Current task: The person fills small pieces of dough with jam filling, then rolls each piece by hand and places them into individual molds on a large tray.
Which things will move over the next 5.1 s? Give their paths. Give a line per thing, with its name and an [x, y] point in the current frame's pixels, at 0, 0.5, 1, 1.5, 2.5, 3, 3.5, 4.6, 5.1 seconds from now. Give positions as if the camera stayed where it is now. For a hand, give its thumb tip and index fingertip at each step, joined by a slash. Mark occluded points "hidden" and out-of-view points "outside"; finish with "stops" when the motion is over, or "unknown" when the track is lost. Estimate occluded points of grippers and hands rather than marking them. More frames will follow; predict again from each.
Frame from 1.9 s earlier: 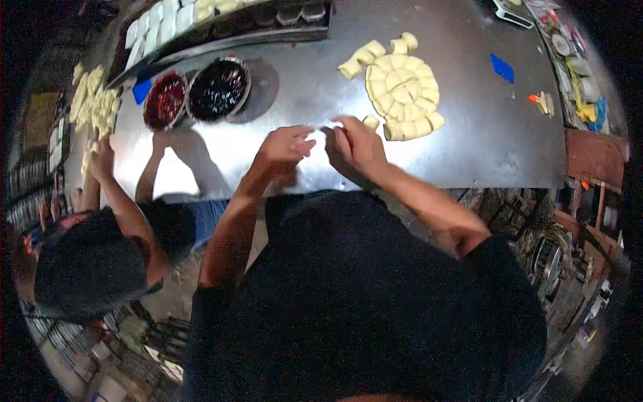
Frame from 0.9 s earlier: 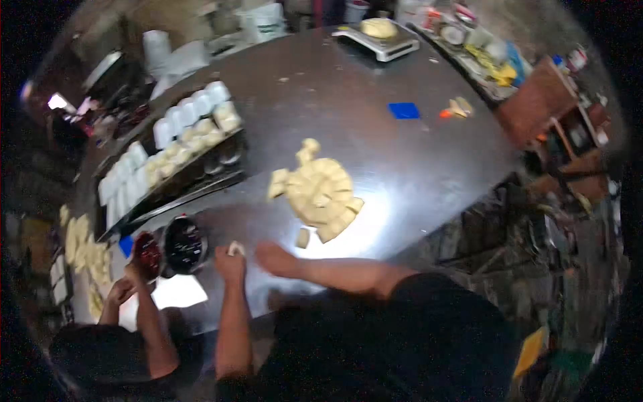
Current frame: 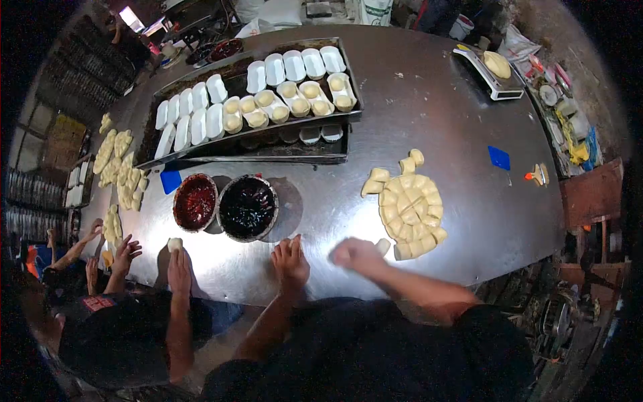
pale dough piece: [293, 242] [290, 237] [325, 258] [325, 294] [256, 218] [234, 209] [309, 276] hidden hidden
bowl of dark jam: [247, 208] [247, 208] [247, 208] [247, 208] [247, 208] [255, 216] [279, 218] stops
left hand: [299, 250]/[298, 236] [297, 250]/[295, 234] [322, 254]/[315, 244] [273, 248]/[305, 271] [220, 249]/[223, 244] [229, 263]/[243, 256] [282, 269]/[307, 264] [309, 256]/[308, 245] [386, 253]/[385, 245]
right hand: [338, 257]/[337, 248] [329, 50]/[338, 43] [335, 224]/[333, 224] [313, 255]/[315, 271] [250, 207]/[245, 210] [231, 207]/[223, 201] [323, 261]/[319, 259] [346, 285]/[339, 277] [334, 277]/[332, 268]

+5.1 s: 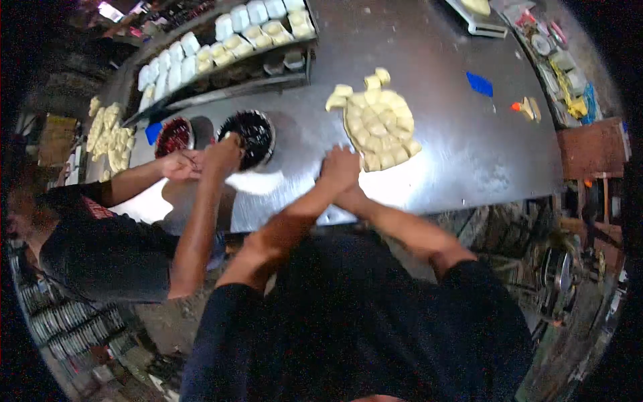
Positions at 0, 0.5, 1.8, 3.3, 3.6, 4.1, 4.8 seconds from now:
pale dough piece: [351, 151] [303, 155] [284, 167] [207, 160] [237, 156] [271, 125] [289, 143]
left hand: [353, 166]/[352, 158] [306, 157]/[304, 143] [286, 173]/[285, 160] [221, 172]/[222, 168] [198, 158]/[228, 150] [260, 136]/[258, 118] [277, 146]/[277, 127]
right hand: [300, 192]/[299, 184] [307, 189]/[310, 185] [268, 7]/[273, 2] [199, 156]/[199, 160] [230, 141]/[225, 151] [278, 147]/[282, 128] [310, 160]/[304, 152]

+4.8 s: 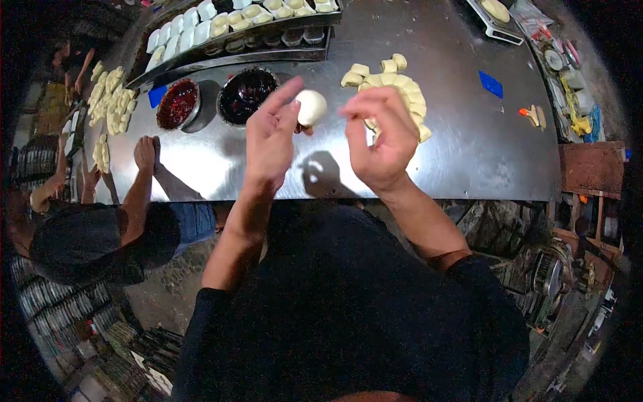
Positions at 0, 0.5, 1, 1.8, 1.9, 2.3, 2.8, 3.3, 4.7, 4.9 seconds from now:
pale dough piece: [309, 107] hidden hidden [319, 136] [311, 89] outside stops
pale dough piece: [382, 142] [382, 142] [360, 119] hidden hidden hidden [279, 164] hidden [277, 91] [307, 78]
left hand: [303, 103]/[303, 86] [370, 134]/[356, 130] [357, 123]/[357, 112] [278, 149]/[277, 138] [278, 148]/[277, 137] [274, 146]/[276, 133] [285, 158]/[280, 161] [288, 51]/[324, 80] [261, 89]/[265, 82] [284, 78]/[291, 71]
right hand: [341, 117]/[337, 107] [318, 158]/[315, 150] [336, 164]/[334, 159] [320, 132]/[322, 124] [306, 85]/[306, 71] outside [317, 85]/[313, 82] [319, 55]/[328, 84] [284, 117]/[286, 101] [309, 93]/[316, 82]

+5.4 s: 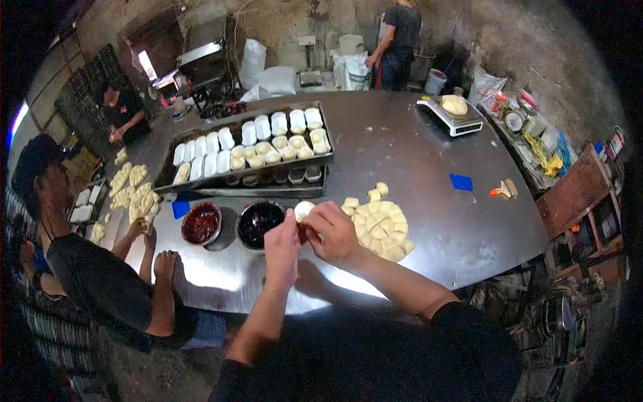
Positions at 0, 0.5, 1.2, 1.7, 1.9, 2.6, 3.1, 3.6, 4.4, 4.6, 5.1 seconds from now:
pale dough piece: [304, 211] [300, 230] hidden hidden hidden hidden [301, 194] [260, 129] [264, 136] stops
pale dough piece: [348, 210] [348, 210] [349, 208] [306, 243] [283, 260] [286, 262] hidden hidden hidden [298, 279] [305, 227]
pale dough piece: [352, 202] [352, 202] [352, 202] [318, 241] [292, 256] [293, 256] [293, 256] [293, 256] [375, 212] [334, 215] [331, 220]
left hand: [293, 217]/[302, 223] [297, 230]/[302, 225] [352, 214]/[348, 208] [307, 247]/[305, 242] [286, 264]/[283, 256] [290, 265]/[285, 256] [289, 264]/[285, 255] [288, 266]/[284, 258] [301, 266]/[299, 258] [299, 283]/[293, 278] [275, 206]/[298, 214]
right hand: [307, 227]/[310, 222] [329, 240]/[323, 229] [334, 278]/[335, 278] [319, 281]/[319, 277] [335, 276]/[336, 271] [326, 280]/[327, 276] [301, 196]/[298, 184] [260, 131]/[260, 130] [356, 198]/[367, 208] [337, 207]/[339, 205] [306, 202]/[306, 224]

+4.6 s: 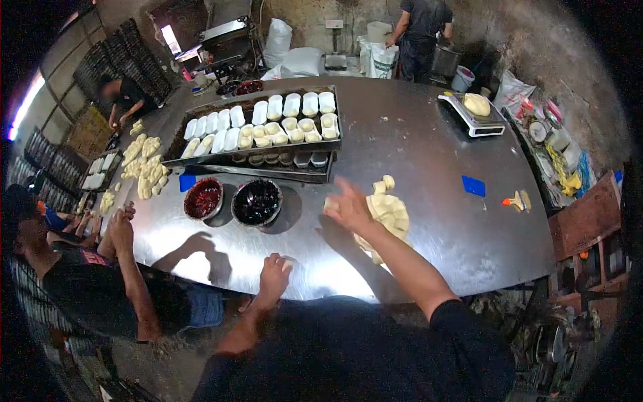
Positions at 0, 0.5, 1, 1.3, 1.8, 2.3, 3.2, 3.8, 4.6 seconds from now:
pale dough piece: [287, 264] [260, 222] [235, 210] [220, 206] [249, 222] [266, 219] hidden hidden [238, 92]
pale dough piece: [331, 204] [328, 209] [327, 213] [327, 213] [327, 213] [326, 214] [324, 215] [272, 242] hidden
left hand: [289, 268]/[284, 263] [262, 190]/[286, 201] [234, 221]/[247, 224] [222, 221]/[243, 216] [250, 214]/[263, 212] [274, 211]/[279, 202] [323, 221]/[330, 211] [272, 248]/[272, 240] [271, 251]/[273, 238]
right hand: [330, 197]/[334, 195] [290, 190]/[290, 212] [249, 214]/[248, 211] [232, 202]/[233, 203] [269, 221]/[270, 213] [294, 236]/[288, 227] [305, 256]/[304, 250] [314, 262]/[314, 258] [243, 96]/[247, 86]

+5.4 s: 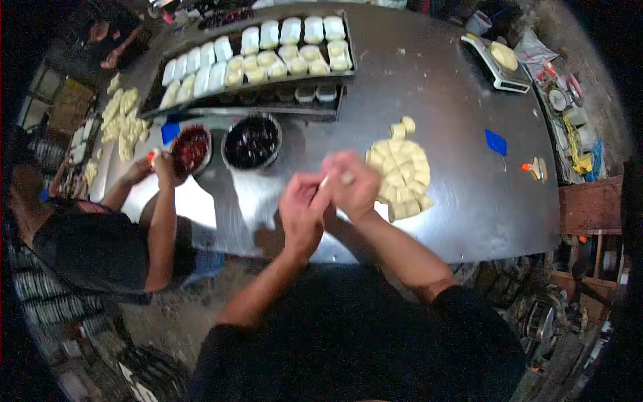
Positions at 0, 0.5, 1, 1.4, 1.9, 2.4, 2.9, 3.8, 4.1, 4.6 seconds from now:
pale dough piece: [325, 183] [283, 204] [237, 156] [262, 175] [297, 168] [309, 190] hidden hidden hidden hidden
pale dough piece: [375, 176] [375, 176] hidden hidden hidden hidden [375, 176] [258, 207] [262, 204] hidden
left hand: [327, 183]/[324, 174] [249, 184]/[274, 196] [234, 169]/[242, 168] [231, 176]/[254, 172] [284, 167]/[302, 159] [303, 186]/[310, 172] [375, 172]/[365, 168] [262, 205]/[257, 197] [264, 208]/[266, 193] [267, 200]/[266, 185]
right hand: [327, 162]/[329, 166] [280, 203]/[271, 200] [233, 156]/[231, 157] [272, 156]/[270, 148] [307, 199]/[304, 190] [326, 209]/[322, 198] [316, 211]/[322, 200] [336, 231]/[339, 229] [339, 227]/[342, 223] [327, 220]/[326, 209]

